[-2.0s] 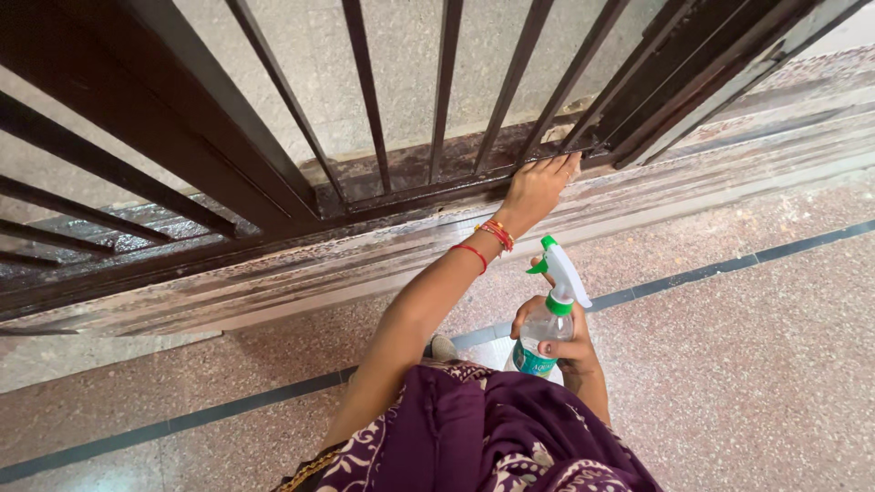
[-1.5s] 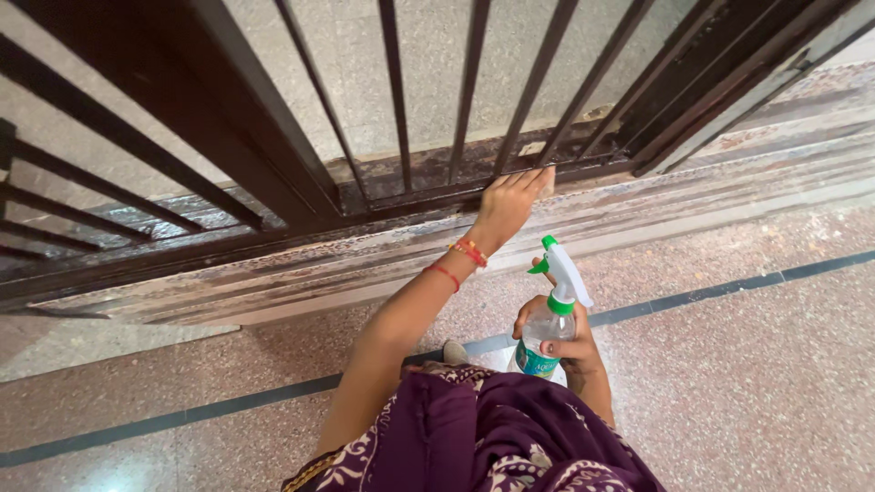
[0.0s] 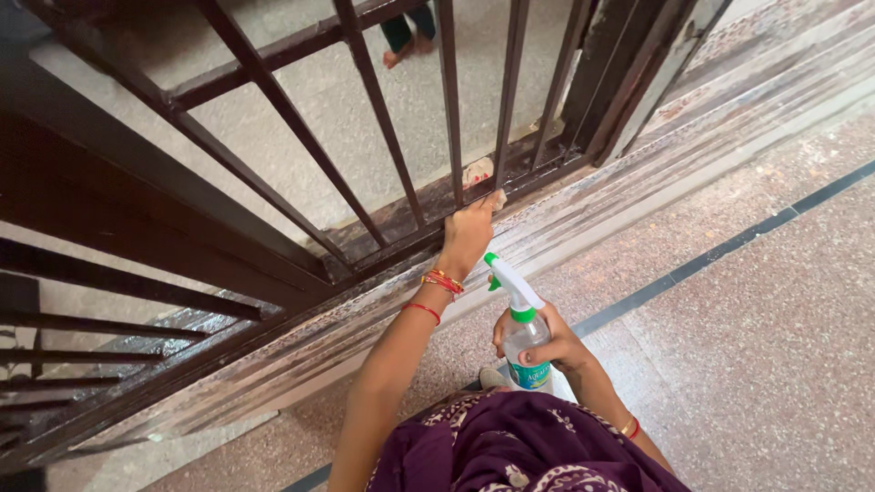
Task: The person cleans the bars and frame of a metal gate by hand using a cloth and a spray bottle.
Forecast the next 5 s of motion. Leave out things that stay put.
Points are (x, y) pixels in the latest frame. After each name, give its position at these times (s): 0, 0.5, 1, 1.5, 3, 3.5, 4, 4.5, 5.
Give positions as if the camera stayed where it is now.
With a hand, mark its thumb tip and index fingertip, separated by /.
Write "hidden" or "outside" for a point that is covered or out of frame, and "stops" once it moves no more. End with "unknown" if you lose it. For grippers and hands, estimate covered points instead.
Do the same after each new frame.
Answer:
clear spray bottle with green and white nozzle: (524, 331) (530, 322) (522, 326) (532, 318) (525, 321) (526, 320) (513, 322) (489, 331) (494, 336)
small beige cleaning cloth: (485, 184) (433, 238) (382, 232) (468, 200) (349, 292) (282, 240) (347, 265) (366, 268) (248, 149)
left hand: (482, 214)/(498, 191) (421, 251)/(436, 227) (387, 252)/(393, 231) (461, 229)/(475, 209) (331, 309)/(335, 292) (282, 244)/(261, 236) (335, 268)/(344, 272) (359, 274)/(354, 276) (276, 167)/(268, 196)
right hand: (523, 361)/(494, 289) (524, 357)/(497, 262) (516, 359)/(492, 268) (523, 347)/(513, 258) (518, 348)/(504, 307) (518, 347)/(501, 283) (508, 348)/(486, 286) (485, 364)/(458, 281) (490, 368)/(468, 286)

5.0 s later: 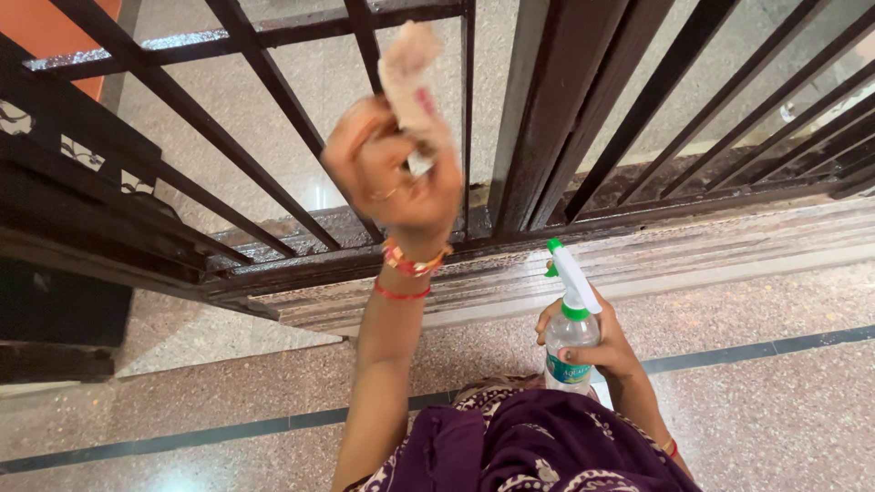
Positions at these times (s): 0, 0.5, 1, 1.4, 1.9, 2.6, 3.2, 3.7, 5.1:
clear spray bottle with green and white nozzle: (571, 325) (571, 327) (569, 327) (570, 326) (579, 311) (591, 306) (595, 306) (595, 305) (588, 311)
small beige cleaning cloth: (413, 82) (488, 59) (481, 44) (470, 131) (453, 200) (460, 188) (487, 21) (507, 32) (493, 235)
left hand: (431, 106)/(418, 133) (504, 82)/(489, 51) (490, 54)/(458, 46) (481, 137)/(467, 137) (461, 205)/(458, 193) (458, 198)/(448, 191) (513, 47)/(470, 27) (503, 87)/(533, 41) (481, 234)/(488, 227)
right hand: (563, 354)/(552, 271) (564, 354)/(554, 272) (560, 356)/(552, 272) (561, 356)/(549, 274) (577, 345)/(551, 265) (591, 339)/(560, 266) (594, 337)/(568, 299) (594, 337)/(567, 288) (583, 341)/(563, 287)

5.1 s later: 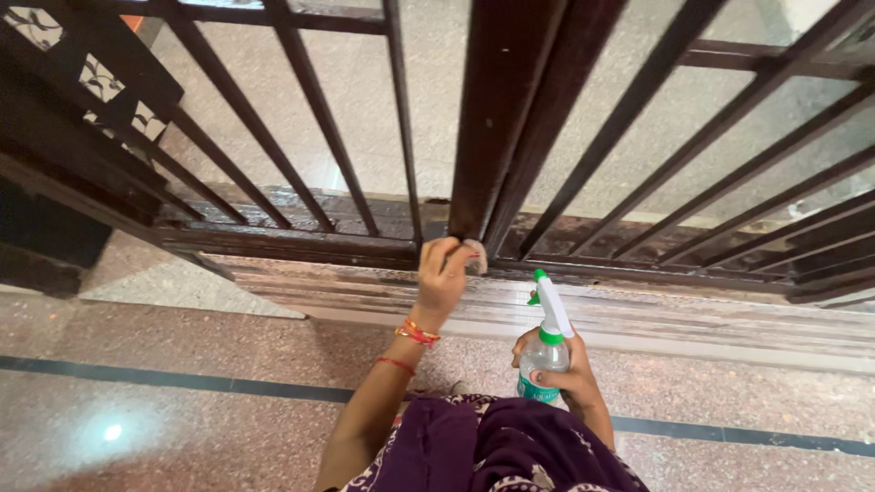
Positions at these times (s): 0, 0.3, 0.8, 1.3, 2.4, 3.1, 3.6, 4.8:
clear spray bottle with green and white nozzle: (545, 348) (538, 348) (531, 345) (532, 349) (530, 347) (525, 347) (518, 344) (509, 347)
small beige cleaning cloth: (473, 256) (457, 235) (423, 151) (426, 136) (432, 193) (413, 230) (403, 130) (465, 235)
left hand: (463, 252)/(470, 247) (442, 233)/(446, 236) (407, 145)/(391, 159) (412, 134)/(388, 127) (423, 182)/(418, 166) (408, 226)/(402, 213) (392, 122)/(407, 92) (473, 253)/(458, 207)
right hand: (533, 376)/(528, 320) (528, 375)/(521, 323) (516, 371)/(520, 310) (518, 377)/(523, 307) (517, 372)/(520, 302) (512, 374)/(513, 297) (507, 373)/(506, 297) (494, 376)/(501, 292)

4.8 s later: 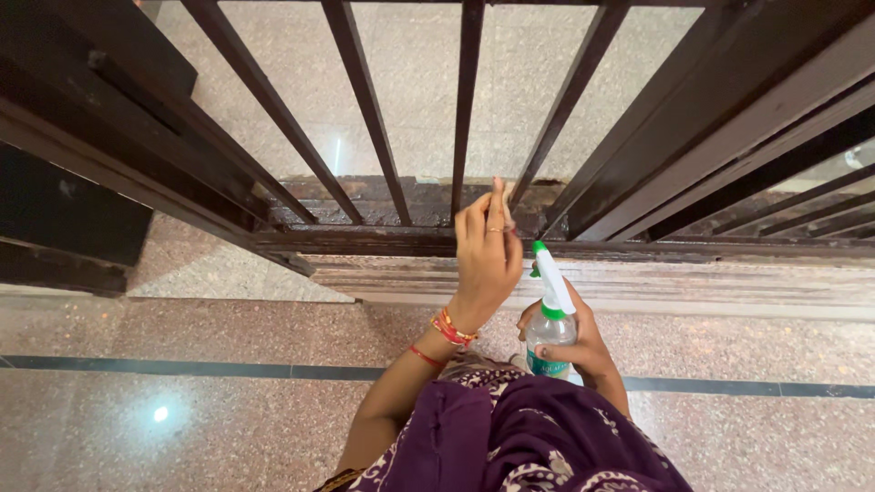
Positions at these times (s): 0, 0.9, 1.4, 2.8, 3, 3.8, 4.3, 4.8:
clear spray bottle with green and white nozzle: (551, 324) (562, 325) (562, 326) (555, 322) (555, 323) (531, 320) (502, 322) (480, 323)
small beige cleaning cloth: (503, 210) (437, 202) (407, 230) (398, 210) (394, 223) (444, 230) (287, 237) (413, 242)
left hand: (511, 229)/(496, 181) (455, 234)/(458, 192) (406, 265)/(421, 226) (400, 236)/(406, 203) (397, 246)/(397, 222) (435, 245)/(447, 219) (301, 247)/(299, 222) (415, 259)/(416, 233)
right hand: (537, 354)/(539, 268) (550, 357)/(542, 272) (551, 358)/(543, 274) (543, 355)/(535, 271) (544, 355)/(533, 269) (522, 353)/(512, 288) (491, 351)/(485, 285) (463, 353)/(467, 279)

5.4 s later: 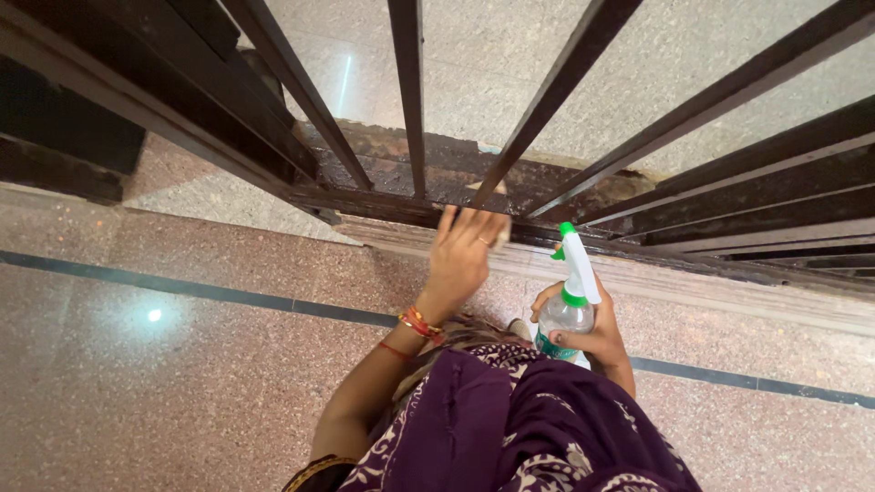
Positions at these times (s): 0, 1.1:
clear spray bottle with green and white nozzle: (569, 309) (603, 330)
small beige cleaning cloth: (495, 223) (546, 200)
left hand: (482, 236)/(504, 209) (546, 237)/(562, 197)
right hand: (549, 340)/(558, 252) (580, 357)/(602, 274)

